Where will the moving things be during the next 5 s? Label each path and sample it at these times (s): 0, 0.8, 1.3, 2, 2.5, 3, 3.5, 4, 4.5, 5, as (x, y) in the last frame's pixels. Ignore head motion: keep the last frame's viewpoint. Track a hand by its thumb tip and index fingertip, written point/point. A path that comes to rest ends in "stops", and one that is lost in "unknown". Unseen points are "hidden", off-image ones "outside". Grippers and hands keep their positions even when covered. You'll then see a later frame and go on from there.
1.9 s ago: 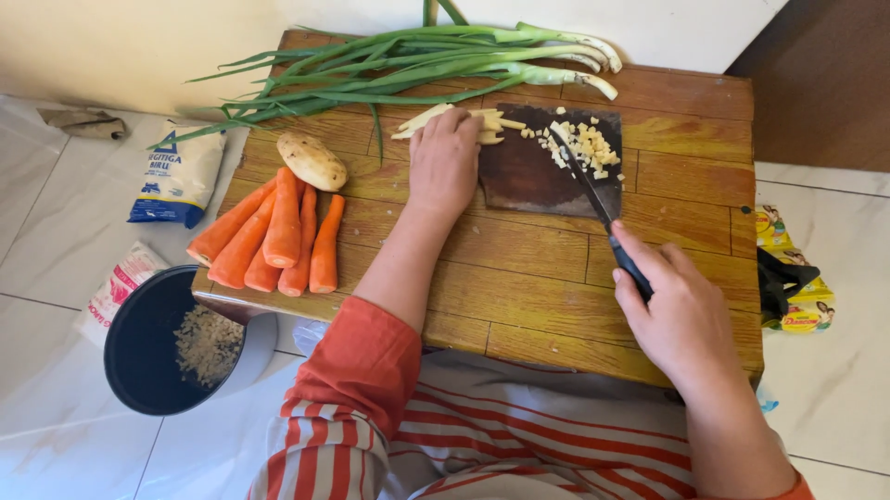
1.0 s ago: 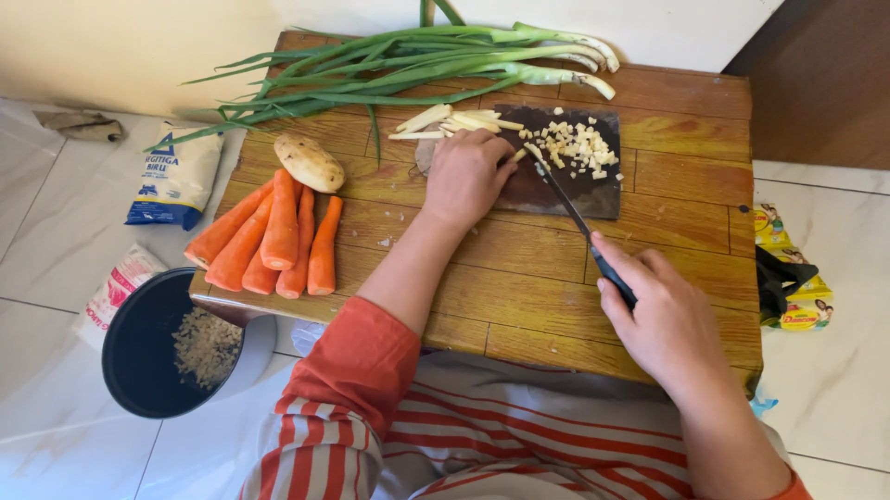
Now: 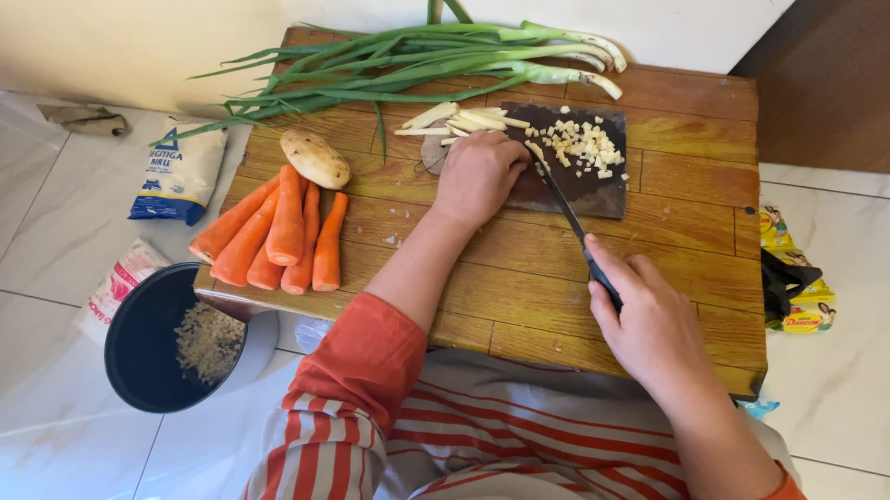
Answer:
small bunch of potato strips: hidden hidden hidden hidden hidden hidden hidden (491, 137) (518, 158) (520, 162)
left hand: (522, 168)/(523, 164) (519, 170)/(519, 165) (519, 170)/(517, 162) (519, 166)/(518, 161) (518, 168)/(513, 162) (516, 165)/(512, 161) (526, 172)/(525, 166) (477, 147)/(478, 134) (506, 169)/(510, 160) (514, 173)/(513, 156)

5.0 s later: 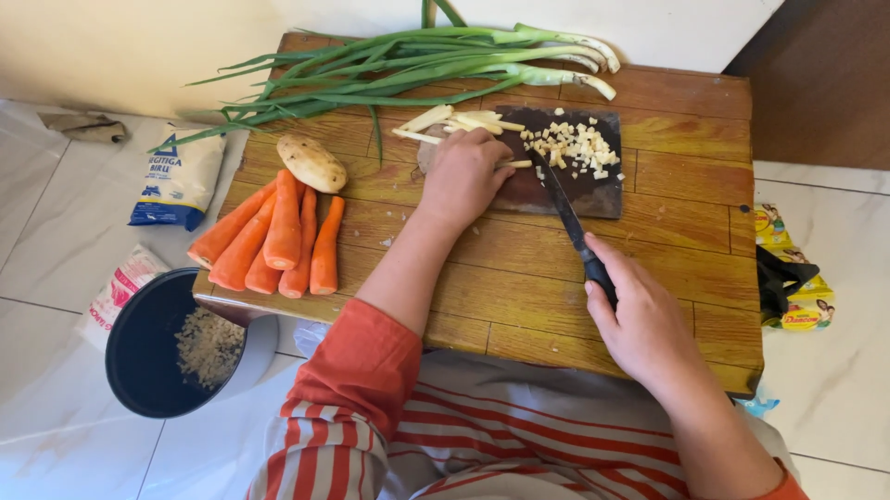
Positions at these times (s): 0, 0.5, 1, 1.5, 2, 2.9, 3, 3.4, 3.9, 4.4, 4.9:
left hand: (509, 175)/(508, 158) (468, 164)/(484, 148) (505, 170)/(509, 161) (516, 177)/(518, 160) (518, 174)/(517, 171) (516, 173)/(516, 169) (516, 173)/(516, 168) (514, 174)/(514, 169) (510, 171)/(512, 163) (511, 171)/(511, 167) (514, 168)/(513, 157)

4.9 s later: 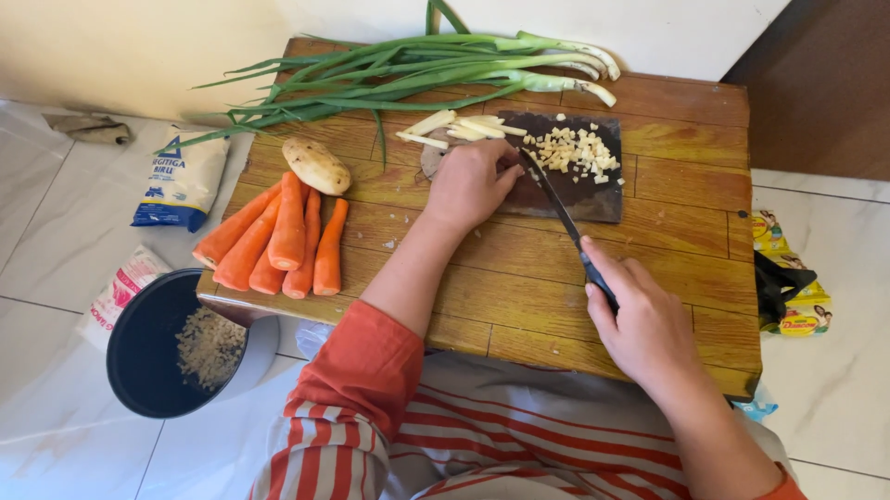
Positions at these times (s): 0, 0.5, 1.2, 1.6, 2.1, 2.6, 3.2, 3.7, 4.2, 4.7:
black-handled kitchen knife: (572, 229) (564, 237) (562, 237) (573, 232) (560, 236) (561, 236) (559, 237) (560, 237) (567, 238) (556, 240)
left hand: (515, 172)/(515, 162) (509, 178)/(509, 170) (508, 176)/(509, 168) (507, 178)/(507, 169) (507, 176)/(506, 169) (505, 178)/(503, 171) stops
right hand: (593, 288)/(581, 240) (588, 295)/(570, 247) (587, 294)/(570, 247) (593, 290)/(580, 242) (584, 298)/(569, 251) (585, 295)/(571, 248) (582, 300)/(567, 251) (583, 298)/(568, 250) (587, 296)/(576, 244) (579, 300)/(562, 255)

